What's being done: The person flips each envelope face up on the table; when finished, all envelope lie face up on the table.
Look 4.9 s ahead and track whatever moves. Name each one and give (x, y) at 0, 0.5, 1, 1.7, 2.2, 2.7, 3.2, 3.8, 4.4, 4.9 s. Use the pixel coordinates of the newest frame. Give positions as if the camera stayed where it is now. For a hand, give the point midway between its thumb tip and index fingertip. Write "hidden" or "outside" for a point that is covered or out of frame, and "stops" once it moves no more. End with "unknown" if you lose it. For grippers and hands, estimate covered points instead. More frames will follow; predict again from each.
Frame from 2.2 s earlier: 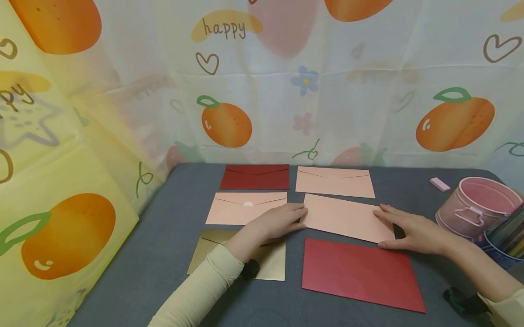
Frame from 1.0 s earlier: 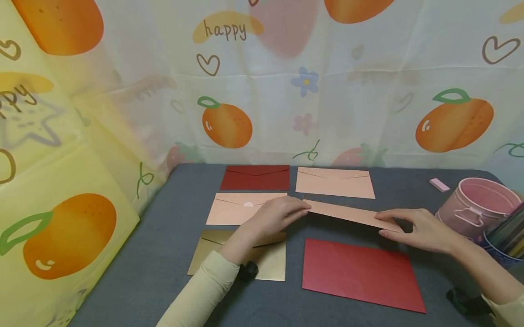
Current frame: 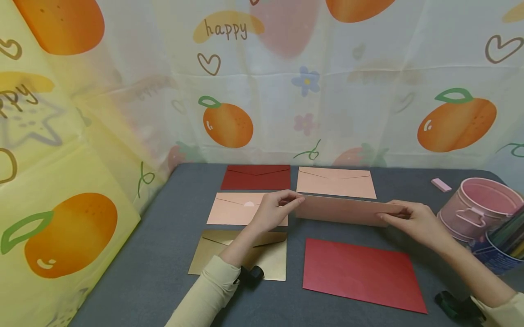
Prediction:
large pink envelope: (349, 211) (347, 209) (346, 209) (339, 210) (338, 213) stops
left hand: (298, 201) (296, 208) (293, 213) (291, 209) (291, 214) (292, 216) (293, 222) (293, 223) (295, 221) (301, 229)
right hand: (373, 215) (375, 219) (374, 225) (374, 217) (372, 220) (371, 222) (372, 223) (372, 224) stops

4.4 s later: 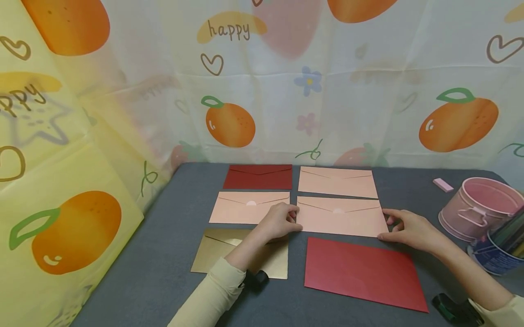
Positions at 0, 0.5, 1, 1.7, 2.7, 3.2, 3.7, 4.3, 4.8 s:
large red envelope: (363, 272) (363, 272) (363, 272) (363, 274) (368, 266) (371, 256) (360, 254) (352, 255) (348, 260)
left hand: (297, 220) (302, 228) (311, 264) (310, 268) (310, 270) (308, 251) (300, 246) (295, 239) (292, 238)
right hand: (374, 224) (376, 225) (378, 260) (385, 279) (388, 274) (392, 263) (392, 259) (389, 253) (383, 249)

